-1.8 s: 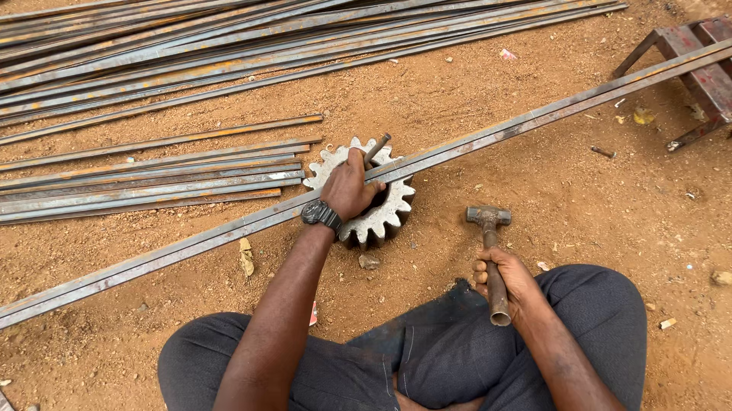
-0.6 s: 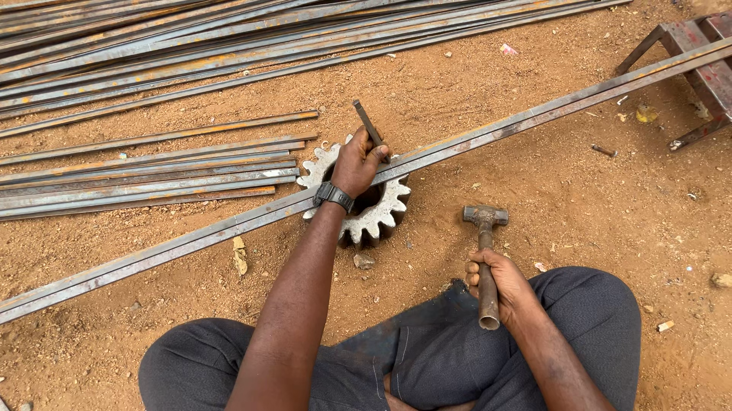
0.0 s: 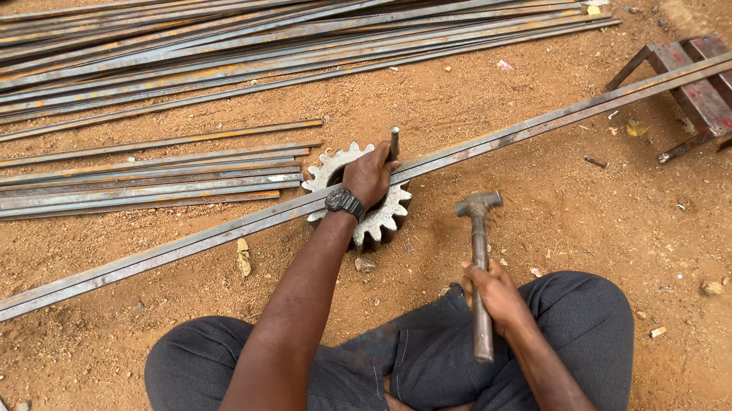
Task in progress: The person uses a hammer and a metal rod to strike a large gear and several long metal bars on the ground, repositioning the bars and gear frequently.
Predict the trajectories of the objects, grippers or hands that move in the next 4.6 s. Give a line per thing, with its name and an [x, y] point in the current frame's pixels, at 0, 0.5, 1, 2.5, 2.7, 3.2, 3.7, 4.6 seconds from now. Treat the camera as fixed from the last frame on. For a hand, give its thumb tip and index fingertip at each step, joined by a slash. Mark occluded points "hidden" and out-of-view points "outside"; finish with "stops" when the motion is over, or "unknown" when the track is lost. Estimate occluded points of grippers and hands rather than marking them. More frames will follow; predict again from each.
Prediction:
metal-handled hammer: [480, 263] [650, 209] [487, 253] [655, 236] [486, 171] [494, 257] [460, 256] [431, 258]
short steel chisel: [393, 147] [401, 154] [380, 136] [403, 154] [405, 155] [319, 124] [297, 179] [110, 224]
pair of long metal bars: [372, 183] [372, 183] [372, 183] [372, 183] [372, 183] [372, 183] [349, 186] [315, 192]
left hand: [394, 158]/[390, 154] [395, 161]/[392, 163] [396, 155]/[390, 144] [405, 169]/[399, 162] [405, 169]/[400, 162] [333, 145]/[333, 141] [284, 218]/[278, 196] [124, 269]/[114, 245]
right hand: [470, 267]/[469, 269] [566, 204]/[571, 204] [477, 258]/[476, 269] [697, 303]/[670, 266] [466, 209]/[482, 218] [477, 261]/[477, 261] [437, 273]/[443, 272] [476, 160]/[468, 116]

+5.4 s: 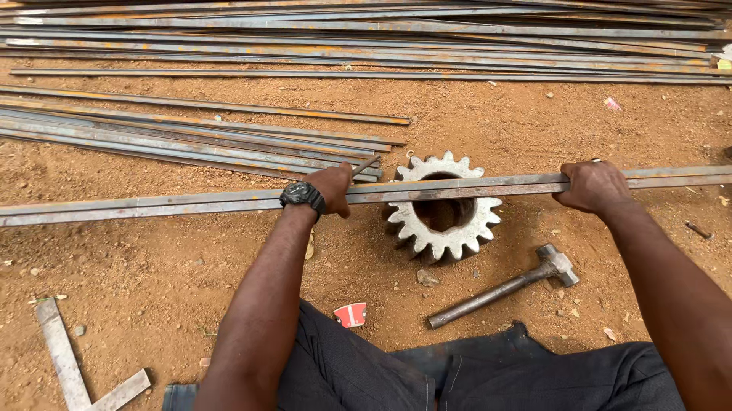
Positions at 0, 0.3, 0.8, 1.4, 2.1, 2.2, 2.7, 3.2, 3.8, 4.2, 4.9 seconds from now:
metal-handled hammer: [510, 285] [510, 285] [510, 285] [510, 285] [509, 288] [510, 288] [557, 303] [490, 307] [497, 309] [495, 309] [672, 246]
short steel chisel: [360, 169] [311, 175] [297, 173] [295, 173] [329, 148] [349, 159] [368, 164] [368, 163] [368, 164] [370, 165] [396, 178]
left hand: [345, 214]/[343, 181] [297, 221]/[297, 190] [289, 224]/[287, 189] [285, 221]/[284, 189] [361, 165]/[350, 153] [373, 171]/[367, 165] [383, 179]/[376, 174] [384, 183]/[379, 177] [384, 184]/[378, 177] [386, 185]/[379, 177] [389, 190]/[388, 182]
right hand: [556, 192]/[568, 189] [523, 198]/[524, 195] [519, 195]/[515, 190] [510, 198]/[514, 191] [490, 293]/[525, 291] [489, 293]/[530, 290] [548, 286]/[547, 290] [472, 310]/[475, 312] [483, 309]/[481, 310] [482, 310]/[481, 310] [521, 269]/[574, 185]

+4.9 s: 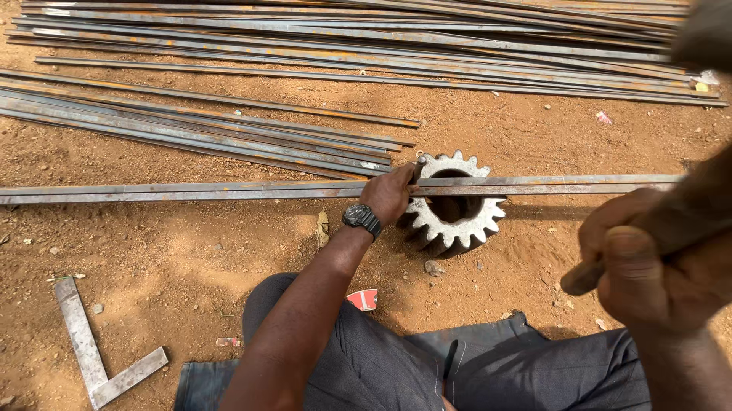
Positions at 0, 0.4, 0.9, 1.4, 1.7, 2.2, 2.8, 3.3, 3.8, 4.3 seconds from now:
metal-handled hammer: [681, 205] [515, 241] [494, 293] [491, 291] [490, 289] [489, 290] [488, 290] [665, 275] [508, 265] [506, 313]
short steel chisel: [416, 172] [422, 167] [396, 149] [396, 150] [398, 153] [401, 155] [405, 156] [416, 168] [396, 146] [407, 165]
pair of long metal bars: [366, 190] [366, 190] [366, 190] [366, 190] [366, 190] [366, 190] [366, 190] [366, 190] [366, 190] [390, 185]
left hand: [409, 183]/[408, 176] [416, 183]/[411, 177] [410, 167]/[403, 161] [411, 169]/[405, 159] [410, 172]/[407, 160] [411, 172]/[408, 157] [410, 173]/[409, 161] [409, 174]/[413, 169] [401, 160]/[401, 150] [393, 200]/[391, 162]
right hand: [557, 226]/[603, 154] [493, 244]/[512, 205] [480, 297]/[498, 264] [473, 295]/[492, 264] [473, 296]/[491, 264] [475, 297]/[491, 265] [473, 297]/[493, 267] [557, 253]/[599, 188] [495, 265]/[510, 234] [496, 309]/[497, 306]

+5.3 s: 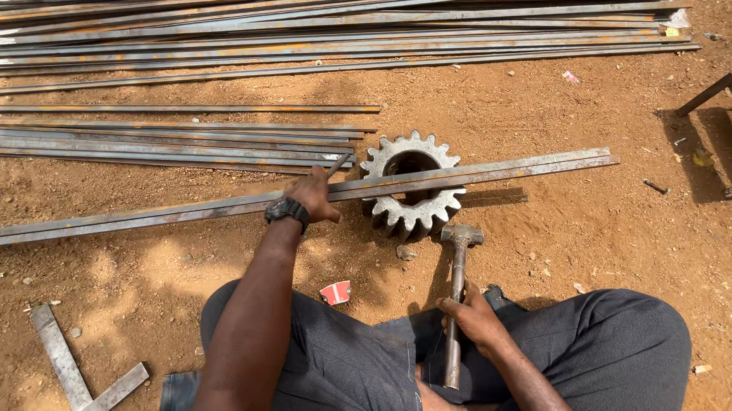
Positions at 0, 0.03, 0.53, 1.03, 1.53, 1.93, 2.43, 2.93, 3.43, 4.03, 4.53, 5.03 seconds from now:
metal-handled hammer: [456, 295] [455, 294] [449, 293] [449, 293] [449, 293] [449, 293] [449, 293] [449, 293] [447, 303] [470, 295] [461, 270] [464, 269]
short steel chisel: [334, 168] [335, 166] [337, 160] [337, 164] [317, 157] [321, 154] [323, 155] [320, 153] [317, 154] [315, 151] [335, 134] [341, 143]
pair of long metal bars: [311, 195] [310, 196] [305, 194] [299, 204] [295, 191] [300, 189] [297, 188] [286, 187] [275, 188] [277, 185] stops
left hand: [332, 218]/[318, 173] [340, 217]/[319, 179] [326, 202]/[323, 172] [318, 201]/[317, 175] [299, 190]/[301, 161] [303, 189]/[305, 167] [314, 201]/[306, 160] [312, 202]/[308, 170] [308, 196]/[305, 169] [310, 200]/[305, 169] [353, 149]/[347, 143] [354, 154]/[351, 149]
right hand: [439, 303]/[458, 283] [438, 303]/[456, 283] [485, 235]/[534, 199] [516, 176]/[526, 166] [506, 183]/[507, 173] [495, 181]/[516, 161] [493, 184]/[516, 169] [482, 214]/[522, 159] [437, 294]/[462, 282] [461, 274]/[460, 276] [454, 266]/[462, 279] [454, 267]/[460, 280]

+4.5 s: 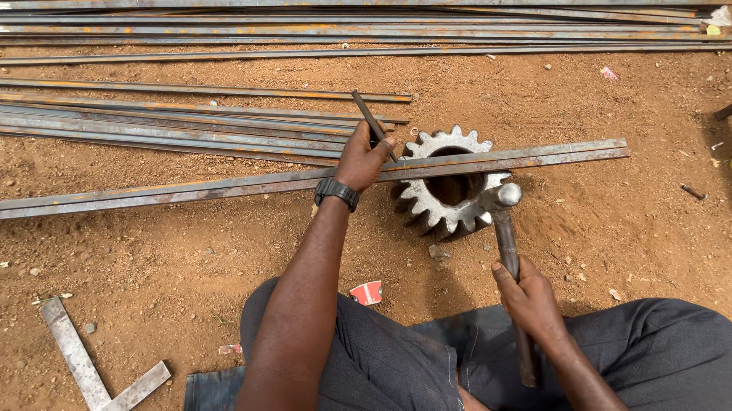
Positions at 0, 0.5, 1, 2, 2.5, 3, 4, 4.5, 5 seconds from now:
metal-handled hammer: [511, 272] [510, 270] [511, 271] [512, 257] [471, 192] [503, 280] [500, 274] [547, 199] [512, 176]
short steel chisel: [373, 124] [379, 134] [378, 135] [405, 145] [402, 149] [385, 129] [385, 136] [403, 143] [405, 147]
left hand: [391, 141]/[385, 134] [393, 146]/[389, 141] [394, 146]/[389, 142] [408, 158]/[398, 148] [396, 156]/[401, 145] [400, 149]/[396, 145] [397, 153]/[394, 149] [407, 162]/[399, 153] [408, 160]/[399, 153]
right hand: [497, 266]/[505, 279] [495, 266]/[500, 279] [494, 267]/[499, 279] [496, 258]/[503, 272] [459, 182]/[474, 196] [492, 274]/[498, 298] [488, 271]/[494, 292] [540, 224]/[538, 246] [498, 170]/[508, 195]

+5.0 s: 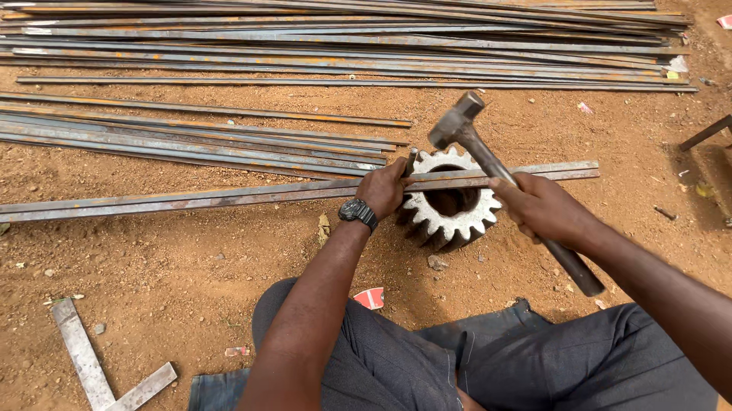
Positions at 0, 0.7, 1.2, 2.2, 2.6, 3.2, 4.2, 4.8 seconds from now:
metal-handled hammer: [509, 188] [538, 269] [520, 261] [520, 261] [520, 261] [520, 261] [520, 261] [527, 261]
short steel chisel: [409, 164] [390, 153] [390, 160] [279, 167] [259, 163] [388, 167] [392, 165] [381, 139]
pair of long metal bars: [302, 192] [324, 189] [347, 185] [259, 198] [234, 202] [240, 197] [248, 193] [249, 194]
left hand: [412, 176]/[404, 169] [383, 197]/[375, 169] [382, 202]/[377, 176] [280, 219]/[272, 185] [264, 207]/[260, 146] [391, 209]/[374, 186] [398, 212]/[377, 179] [393, 150]/[389, 149]
right hand: [496, 185]/[504, 208] [525, 276]/[541, 270] [578, 189]/[588, 153] [480, 197]/[477, 182] [436, 203]/[430, 186] [435, 201]/[434, 180] [436, 196]/[434, 174] [512, 265]/[540, 266]

